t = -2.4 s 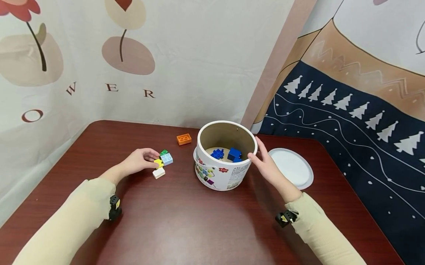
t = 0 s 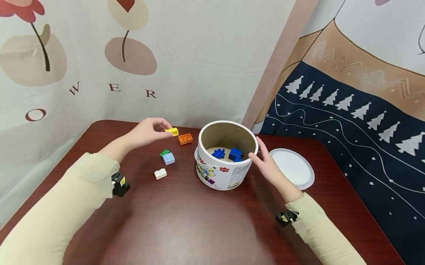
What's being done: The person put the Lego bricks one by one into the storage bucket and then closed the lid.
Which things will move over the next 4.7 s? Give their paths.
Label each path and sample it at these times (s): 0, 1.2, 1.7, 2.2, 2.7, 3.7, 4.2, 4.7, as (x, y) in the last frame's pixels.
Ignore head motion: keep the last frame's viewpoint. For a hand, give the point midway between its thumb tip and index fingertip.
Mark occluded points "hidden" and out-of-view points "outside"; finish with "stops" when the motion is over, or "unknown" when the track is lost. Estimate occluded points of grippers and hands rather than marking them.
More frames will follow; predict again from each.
yellow Lego brick: (173, 132) (223, 128) (231, 141) hidden hidden hidden hidden hidden
white Lego brick: (160, 174) (160, 174) (160, 174) (160, 174) (160, 174) (161, 173) (163, 162) (169, 144)
left hand: (166, 133) (216, 129) (226, 134) (198, 131) (168, 146) (155, 175) (157, 163) (163, 145)

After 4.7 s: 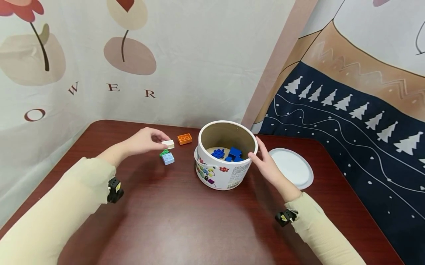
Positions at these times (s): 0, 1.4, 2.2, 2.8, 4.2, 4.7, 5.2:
white Lego brick: (168, 144) (216, 128) (223, 157) stops
light blue Lego brick: (168, 158) (168, 158) (168, 158) (168, 158) (166, 148) (167, 137) (175, 127)
left hand: (162, 145) (211, 129) (193, 132) (165, 147) (159, 147) (161, 136) (169, 126)

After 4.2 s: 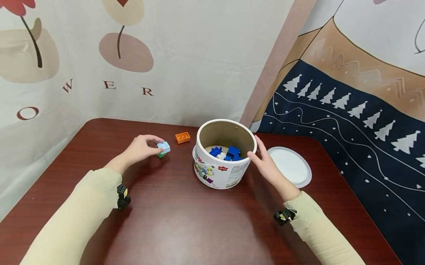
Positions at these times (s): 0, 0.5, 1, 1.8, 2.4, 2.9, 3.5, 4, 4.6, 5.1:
light blue Lego brick: (164, 147) (165, 136) (174, 126) (205, 123) (228, 131) (207, 148) stops
green Lego brick: (162, 155) (162, 155) (162, 155) (162, 155) (162, 155) (162, 155) (162, 155) (164, 153) (165, 145) (169, 128)
left hand: (157, 146) (159, 134) (167, 125) (199, 122) (222, 129) (211, 125) (166, 137) (160, 152) (160, 146) (165, 128)

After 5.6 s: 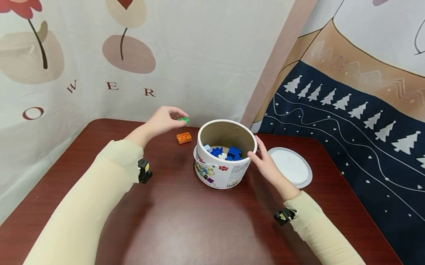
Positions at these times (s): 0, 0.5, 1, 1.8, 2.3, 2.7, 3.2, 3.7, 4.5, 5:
green Lego brick: (185, 120) (206, 121) (223, 126) hidden hidden hidden hidden hidden hidden hidden
orange Lego brick: (184, 138) (184, 138) (184, 138) (184, 138) (184, 138) (184, 137) (185, 137) (179, 136) (172, 125) (178, 121)
left hand: (181, 121) (203, 122) (221, 127) (221, 123) (187, 122) (175, 131) (177, 138) (170, 136) (164, 127) (170, 121)

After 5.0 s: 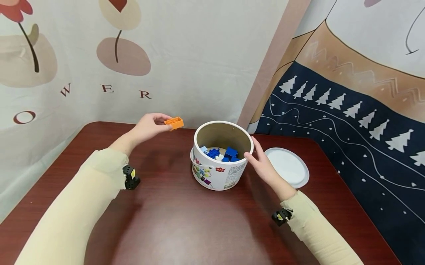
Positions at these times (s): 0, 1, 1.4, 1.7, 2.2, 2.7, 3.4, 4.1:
orange Lego brick: (174, 123) (209, 119) (221, 126) (225, 130) hidden hidden hidden (204, 154)
left hand: (166, 123) (200, 120) (213, 126) (217, 129) (211, 128) (223, 128) (278, 150) (262, 162)
right hand: (243, 145) (241, 144) (242, 144) (242, 144) (242, 144) (262, 140) (302, 152) (303, 159)

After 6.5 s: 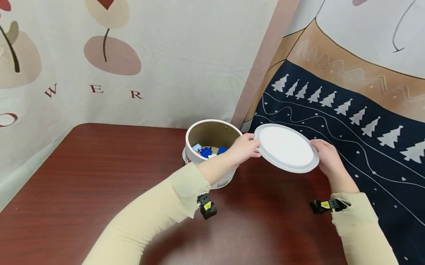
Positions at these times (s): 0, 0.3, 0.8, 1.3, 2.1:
white round bucket lid: (286, 148) (273, 141) (249, 135) (232, 128) hidden
left hand: (253, 139) (237, 133) (214, 128) (196, 119) unknown
right hand: (303, 142) (293, 135) (272, 130) (255, 122) unknown

